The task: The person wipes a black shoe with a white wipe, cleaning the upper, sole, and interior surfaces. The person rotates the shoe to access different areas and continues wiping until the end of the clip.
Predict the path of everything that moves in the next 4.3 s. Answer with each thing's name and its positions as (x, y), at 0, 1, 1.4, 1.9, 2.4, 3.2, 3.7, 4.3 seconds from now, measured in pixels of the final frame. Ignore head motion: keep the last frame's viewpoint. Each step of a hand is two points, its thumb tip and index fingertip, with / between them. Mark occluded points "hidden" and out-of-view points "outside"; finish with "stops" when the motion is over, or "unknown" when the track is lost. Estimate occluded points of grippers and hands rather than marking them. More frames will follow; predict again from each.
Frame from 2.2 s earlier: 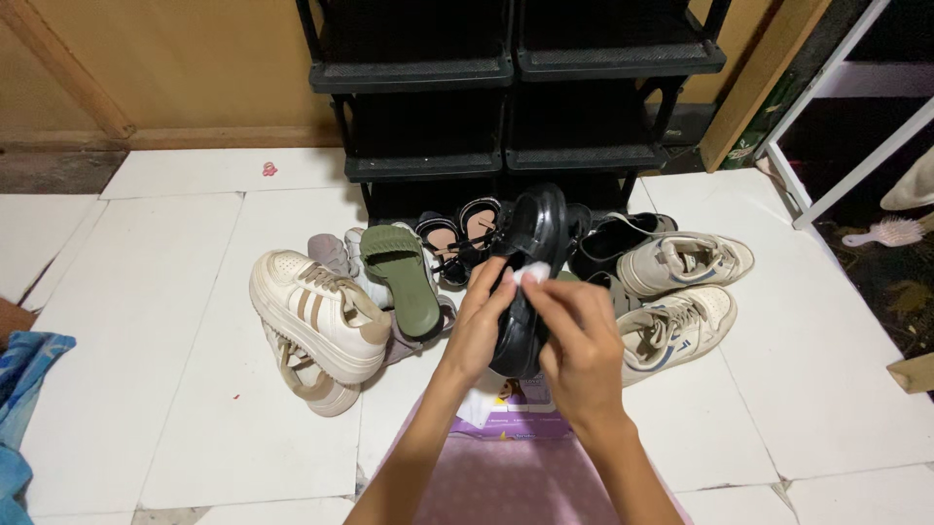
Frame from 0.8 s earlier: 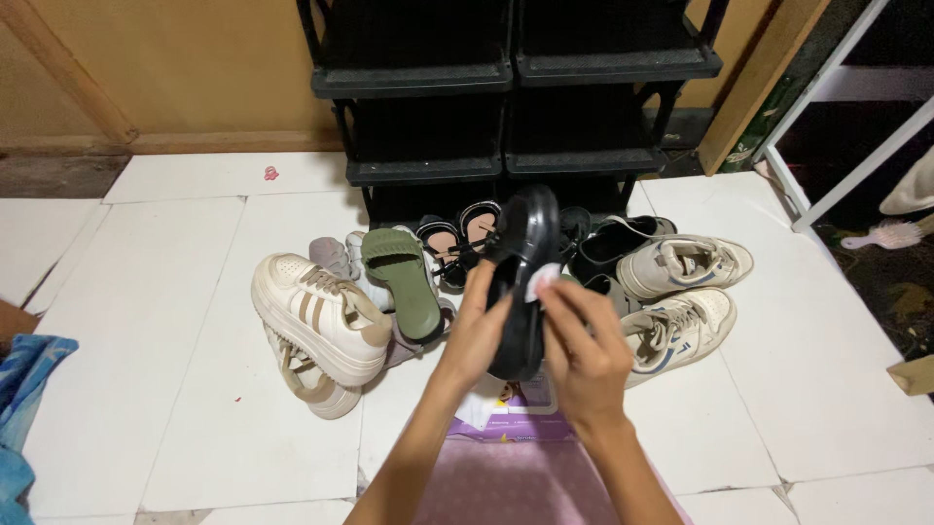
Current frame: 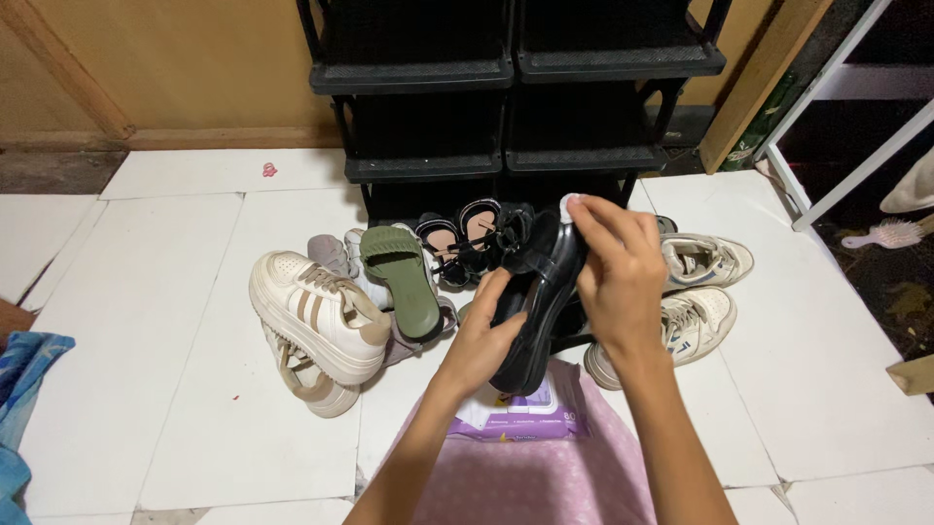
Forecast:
black leather loafer: (541, 296) (519, 272) (533, 277) (545, 282) (542, 285) (546, 286) (536, 291) (528, 286)
white wet wipe: (569, 209) (578, 339) (560, 314) (571, 333) (605, 297) (601, 283) (577, 315) (559, 346)
left hand: (529, 313)/(526, 264) (519, 279)/(515, 252) (534, 288)/(527, 256) (547, 297)/(532, 260) (548, 304)/(532, 264) (546, 308)/(532, 273) (531, 306)/(525, 278) (526, 300)/(512, 264)
right hand: (597, 252)/(573, 202) (592, 298)/(568, 295) (559, 298)/(568, 269) (582, 280)/(587, 275) (597, 238)/(597, 236) (611, 224)/(608, 218) (584, 260)/(592, 261) (562, 295)/(570, 299)

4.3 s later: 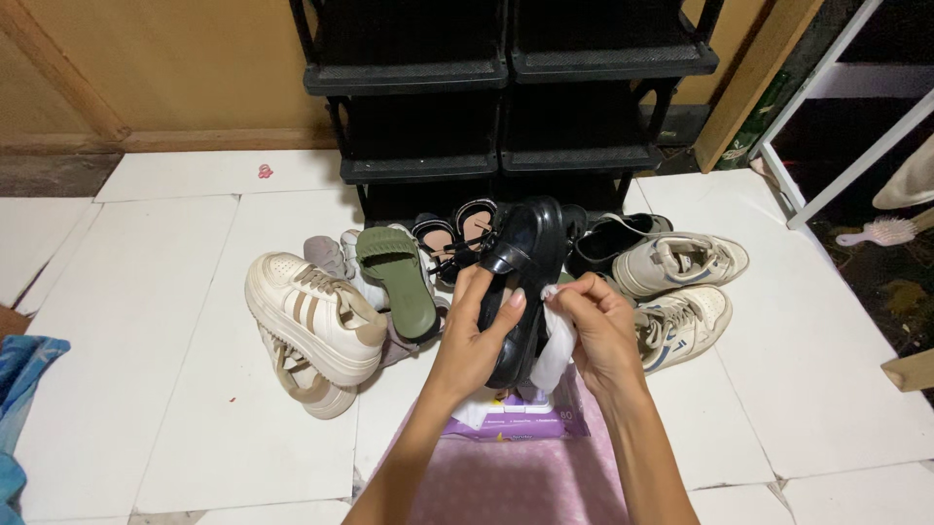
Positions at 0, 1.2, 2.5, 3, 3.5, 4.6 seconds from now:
white wet wipe: (555, 343) (543, 340) (552, 308) (578, 282) (596, 341) (557, 335)
left hand: (521, 297)/(508, 261) (517, 285)/(506, 247) (510, 274)/(505, 244) (509, 274)/(505, 243) (507, 272)/(506, 244) (523, 282)/(512, 247)
right hand: (558, 292)/(566, 296) (545, 300)/(554, 298) (574, 277)/(561, 262) (592, 269)/(586, 254) (589, 277)/(595, 272) (554, 302)/(560, 295)

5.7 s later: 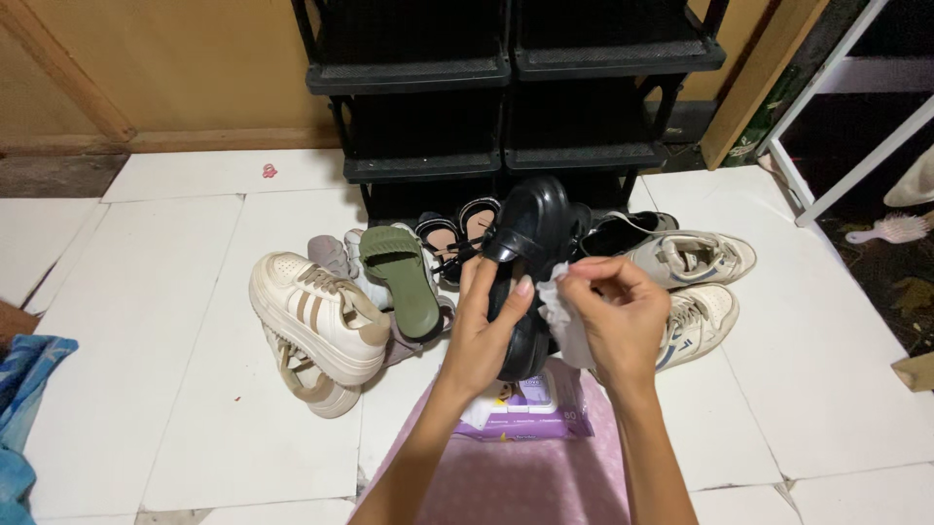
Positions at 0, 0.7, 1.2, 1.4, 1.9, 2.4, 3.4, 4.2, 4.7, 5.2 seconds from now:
black leather loafer: (527, 268) (519, 265) (515, 257) (519, 262) (521, 262) (530, 266) (537, 282) (527, 280) (515, 270) (512, 251)
white wet wipe: (563, 315) (540, 335) (536, 358) (538, 345) (542, 319) (558, 296) (587, 276) (632, 280) (626, 288) (552, 282)
left hand: (527, 283)/(516, 250) (516, 278)/(509, 248) (511, 268)/(507, 245) (516, 275)/(510, 246) (519, 276)/(511, 244) (530, 282)/(518, 241) (539, 303)/(526, 260) (523, 289)/(528, 256) (501, 277)/(524, 294) (508, 286)/(510, 285)
right hand: (568, 278)/(575, 271) (547, 320)/(552, 315) (540, 348)/(548, 341) (549, 329)/(552, 321) (553, 300)/(561, 295) (568, 277)/(580, 276) (592, 232)/(604, 228) (660, 224)/(645, 243) (618, 248)/(605, 250) (561, 259)/(552, 239)

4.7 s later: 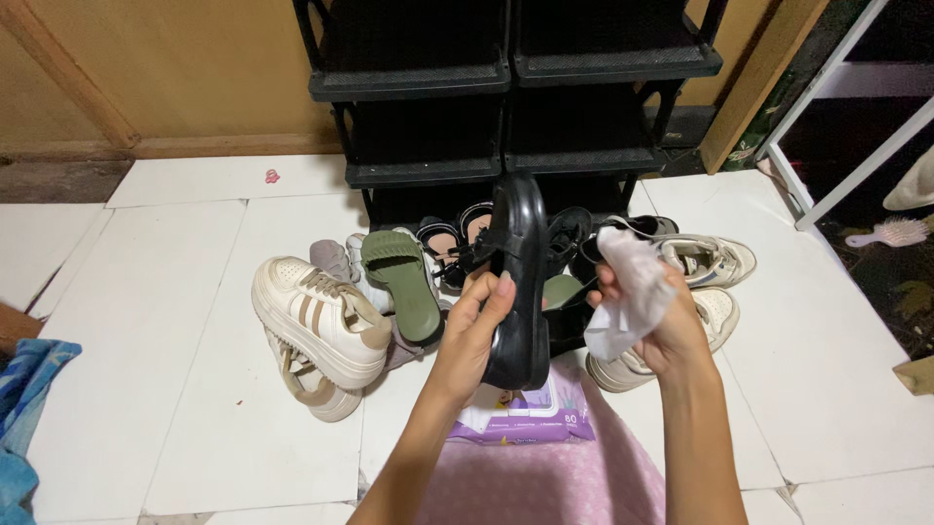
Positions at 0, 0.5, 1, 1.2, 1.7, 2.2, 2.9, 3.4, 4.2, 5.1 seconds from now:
black leather loafer: (518, 274) (515, 255) (501, 244) (502, 247) (510, 245) (516, 248) (520, 264) (527, 269) (527, 261) (525, 259)
white wet wipe: (629, 292) (554, 286) (508, 286) (509, 298) (526, 252) (518, 289) (515, 307) (570, 326) (555, 327) (562, 298)
left hand: (504, 282)/(527, 299) (511, 290)/(513, 289) (484, 269)/(494, 267) (482, 265)/(500, 262) (492, 279)/(520, 272) (487, 281)/(518, 278) (477, 292)/(517, 279) (492, 300)/(525, 282) (493, 309)/(520, 290) (537, 322)/(525, 292)
right hand: (621, 252)/(607, 255) (563, 264)/(555, 244) (513, 315)/(512, 275) (500, 350)/(509, 301) (527, 289)/(529, 247) (518, 322)/(517, 297) (537, 327)/(533, 320) (542, 325)/(545, 312) (529, 299)/(549, 301) (560, 271)/(550, 262)

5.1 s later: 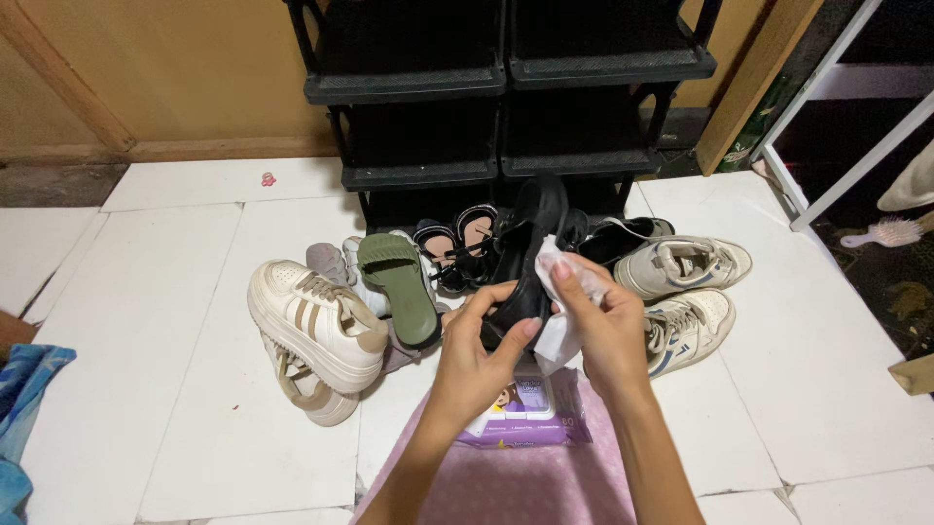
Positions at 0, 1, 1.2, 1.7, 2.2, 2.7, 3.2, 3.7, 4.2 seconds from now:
black leather loafer: (525, 260) (518, 255) (519, 254) (510, 247) (507, 232) (533, 241) (533, 245) (528, 239) (522, 223)
white wet wipe: (562, 299) (535, 250) (535, 248) (510, 308) (558, 343) (581, 310) (584, 275) (576, 318) (574, 342)
left hand: (537, 323)/(526, 292) (530, 333)/(521, 284) (533, 333)/(525, 279) (519, 324)/(512, 266) (524, 331)/(507, 284) (529, 354)/(528, 309) (528, 353)/(530, 308) (521, 345)/(523, 303) (523, 336)/(517, 287)
right hand: (561, 271)/(551, 263) (535, 287)/(533, 257) (535, 288)/(530, 252) (533, 349)/(512, 323) (549, 318)/(556, 305) (564, 299)/(571, 300) (567, 261)/(574, 269) (557, 310)/(556, 289) (549, 344)/(558, 332)

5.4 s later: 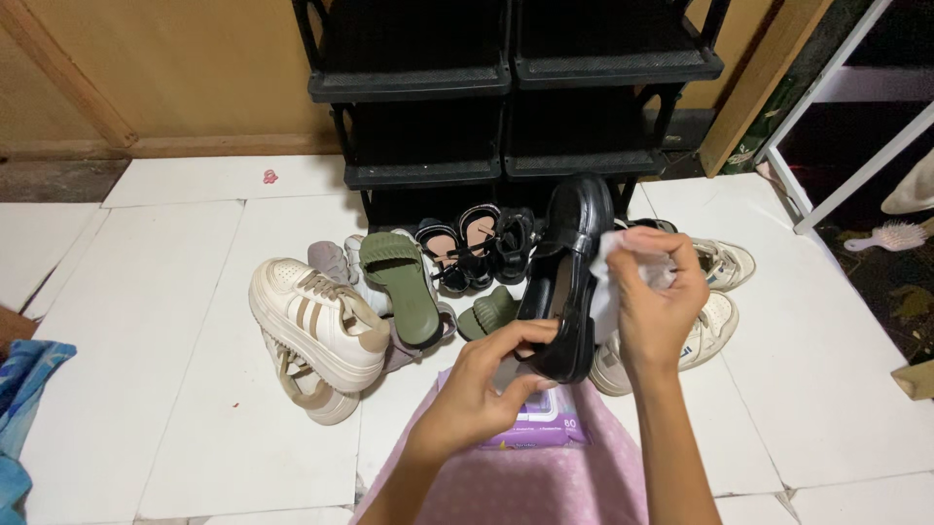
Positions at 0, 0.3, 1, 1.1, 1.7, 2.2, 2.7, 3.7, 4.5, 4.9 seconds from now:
black leather loafer: (566, 277) (544, 263) (515, 246) (516, 246) (507, 238) (514, 254) (522, 240) (515, 250) (504, 250) (513, 259)
white wet wipe: (620, 271) (613, 274) (589, 314) (582, 311) (573, 324) (567, 308) (538, 325) (523, 338) (532, 327) (518, 332)
left hand: (548, 382)/(555, 335) (540, 368)/(536, 317) (532, 345)/(516, 286) (535, 344)/(518, 285) (524, 335)/(509, 278) (538, 345)/(522, 280) (527, 349)/(525, 283) (514, 339)/(522, 272) (506, 360)/(523, 268) (506, 350)/(529, 268)
right hand: (613, 252)/(629, 249) (613, 277)/(631, 277) (570, 288)/(568, 281) (557, 284)/(559, 283) (553, 296)/(560, 301) (548, 283)/(554, 285) (533, 302)/(552, 312) (511, 319)/(544, 279) (522, 324)/(546, 265) (516, 317)/(550, 273)

